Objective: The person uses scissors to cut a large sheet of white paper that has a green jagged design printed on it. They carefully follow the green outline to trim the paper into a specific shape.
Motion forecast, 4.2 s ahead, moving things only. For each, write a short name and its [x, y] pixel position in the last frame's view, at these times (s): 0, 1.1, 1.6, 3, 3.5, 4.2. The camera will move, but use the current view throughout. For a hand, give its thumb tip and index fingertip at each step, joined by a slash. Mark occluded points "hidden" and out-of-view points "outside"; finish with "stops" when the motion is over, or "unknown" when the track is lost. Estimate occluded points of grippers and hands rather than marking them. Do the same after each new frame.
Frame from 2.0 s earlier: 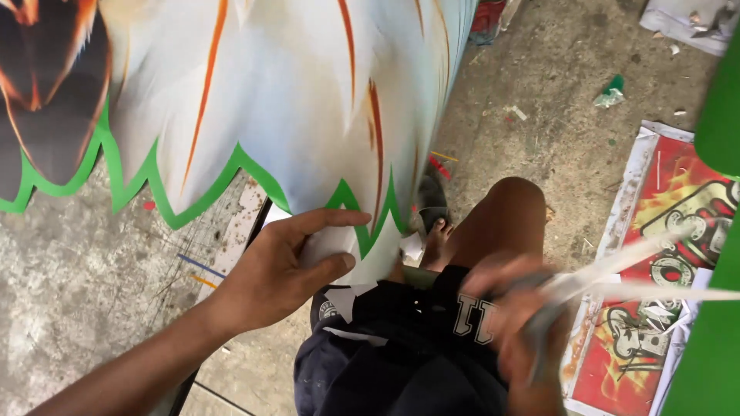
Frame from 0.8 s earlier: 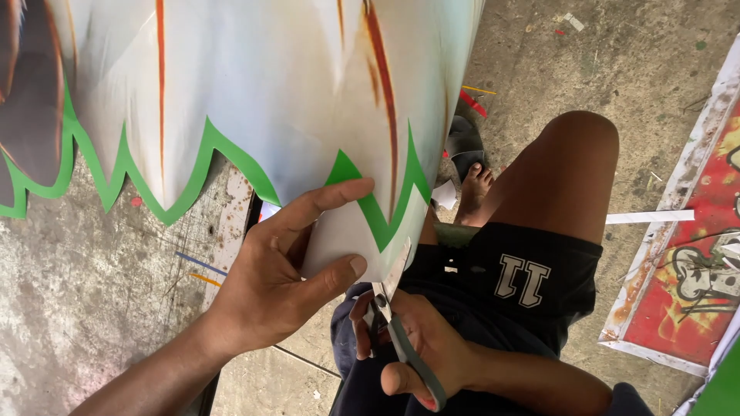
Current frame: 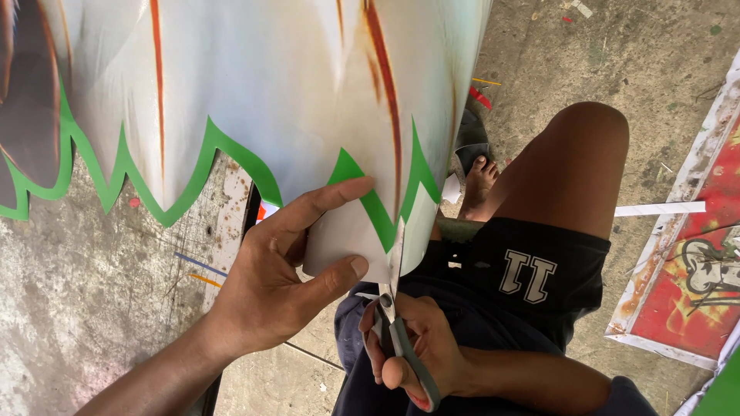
feather-printed paper sheet with green outline: [266, 104] [257, 111] [249, 115] [248, 107] [248, 94] [251, 92]
gray-handled scissors: [390, 309] [396, 298] [397, 294] [400, 295] [394, 275] [395, 270]
left hand: [360, 259]/[370, 187] [352, 258]/[364, 185] [347, 256]/[357, 177] [350, 245]/[356, 179] [351, 243]/[345, 176] [353, 242]/[343, 174]
right hand: [391, 377]/[366, 335] [393, 362]/[388, 326] [387, 356]/[389, 326] [384, 356]/[393, 326] [393, 336]/[382, 302] [397, 327]/[387, 301]

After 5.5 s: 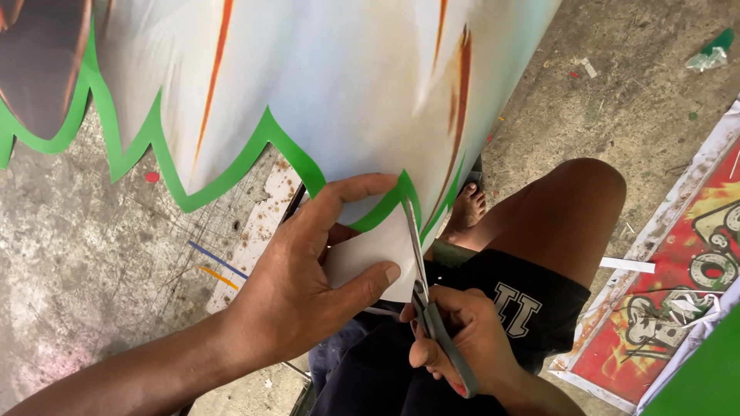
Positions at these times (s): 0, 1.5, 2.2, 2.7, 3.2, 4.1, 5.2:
feather-printed paper sheet with green outline: [301, 98] [268, 49] [266, 48] [260, 38] [360, 42] [498, 66] [470, 80]
gray-handled scissors: [423, 298] [423, 278] [423, 276] [424, 290] [426, 335] [489, 333] [487, 313]
white paper offcut: [376, 254] [374, 257] [373, 256] [372, 268] [472, 278] hidden hidden
left hand: [392, 266]/[391, 184] [389, 274]/[383, 184] [388, 274]/[384, 184] [376, 284]/[381, 183] [446, 300]/[435, 207] [526, 259]/[570, 204] [511, 256]/[553, 192]
right hand: [410, 346]/[406, 329] [416, 339]/[403, 303] [410, 333]/[404, 303] [431, 358]/[397, 310] [453, 399]/[397, 365] [493, 406]/[413, 356] [487, 361]/[418, 312]

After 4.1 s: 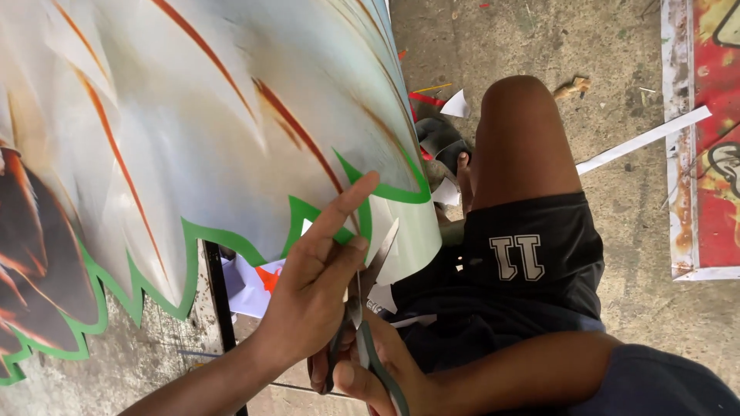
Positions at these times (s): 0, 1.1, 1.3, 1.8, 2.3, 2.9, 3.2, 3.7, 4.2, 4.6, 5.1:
feather-printed paper sheet with green outline: [208, 144] [217, 156] [220, 157] [220, 159] [222, 159] [225, 160] [226, 161] [228, 163] stops
gray-handled scissors: [358, 312] [352, 296] stops
left hand: [358, 238]/[375, 174] [354, 241]/[360, 173] stops
right hand: [339, 373]/[319, 359] [328, 339]/[310, 324] [330, 337]/[310, 321] [329, 339]/[311, 320] [334, 337]/[310, 323] [336, 332]/[311, 328] [331, 335]/[310, 326] [331, 330]/[307, 327] [333, 329]/[311, 331] [333, 332]/[313, 330] [332, 334]/[317, 336]

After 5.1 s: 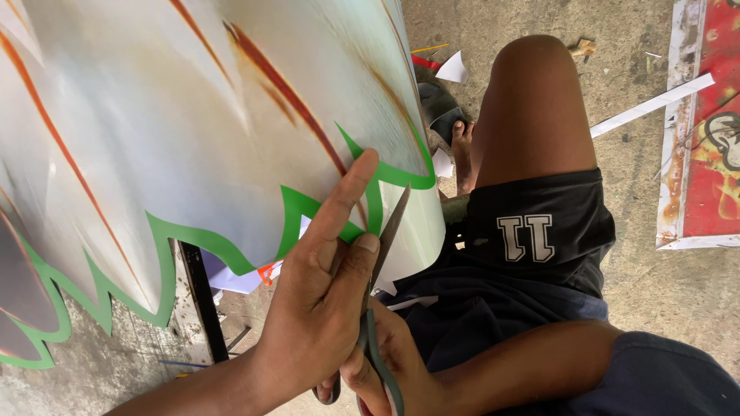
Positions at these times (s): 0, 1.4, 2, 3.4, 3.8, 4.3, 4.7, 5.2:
feather-printed paper sheet with green outline: [208, 144] [209, 142] [210, 141] [206, 132] [204, 134] [202, 135] [200, 136] [191, 138]
gray-handled scissors: [368, 303] [367, 300] [368, 299] [380, 280] stops
left hand: [364, 241]/[371, 155] [366, 239]/[368, 159] [366, 240]/[369, 156] [361, 239]/[368, 163] [361, 239]/[370, 164] [361, 239]/[369, 164] [360, 240]/[369, 164] [350, 238]/[351, 159]
right hand: [349, 362]/[324, 351] [339, 357]/[342, 342] [339, 360]/[342, 336] [359, 334]/[362, 339] [358, 333]/[364, 336] [362, 333]/[365, 335] [362, 335]/[365, 331] [368, 336]/[356, 312]

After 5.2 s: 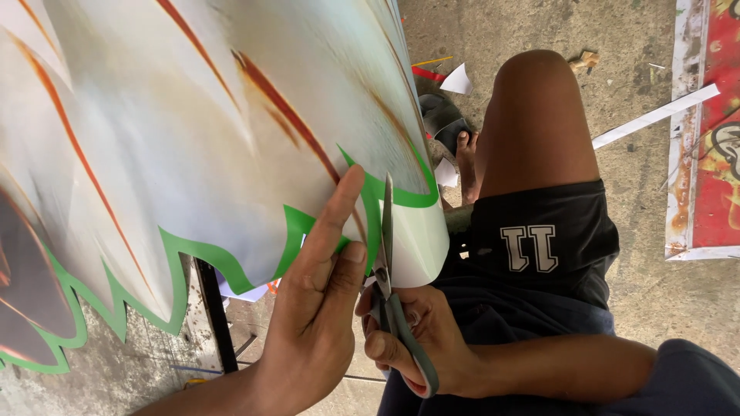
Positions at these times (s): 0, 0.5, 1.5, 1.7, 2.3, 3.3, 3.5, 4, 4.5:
right hand: [371, 343]/[360, 320] [369, 344]/[360, 322] [370, 344]/[364, 322] [370, 343]/[364, 322] [374, 344]/[361, 317] [388, 355]/[357, 301] [386, 352]/[362, 258] [379, 347]/[366, 319] [376, 343]/[365, 308]

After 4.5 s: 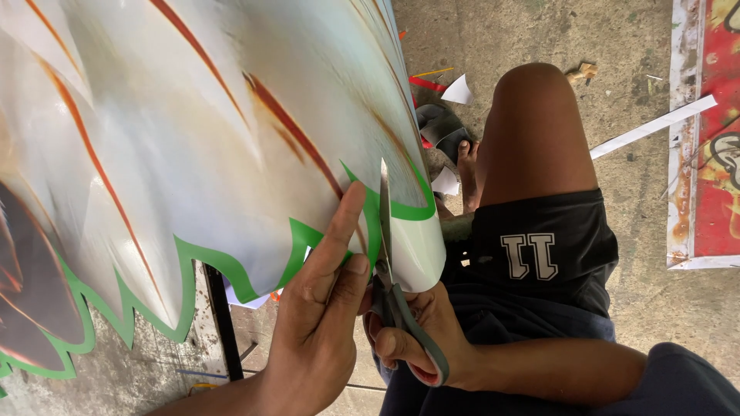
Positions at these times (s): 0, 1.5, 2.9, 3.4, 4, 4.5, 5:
feather-printed paper sheet with green outline: [214, 162] [53, 204] [151, 206] [213, 173] [250, 256] [259, 274] [291, 344]
gray-handled scissors: [386, 280] hidden [503, 53] [588, 5] [533, 209] [514, 367] [495, 407]
left hand: [358, 260]/[358, 188] [287, 390]/[193, 275] outside outside [340, 415]/[332, 404] [366, 410]/[340, 382] outside

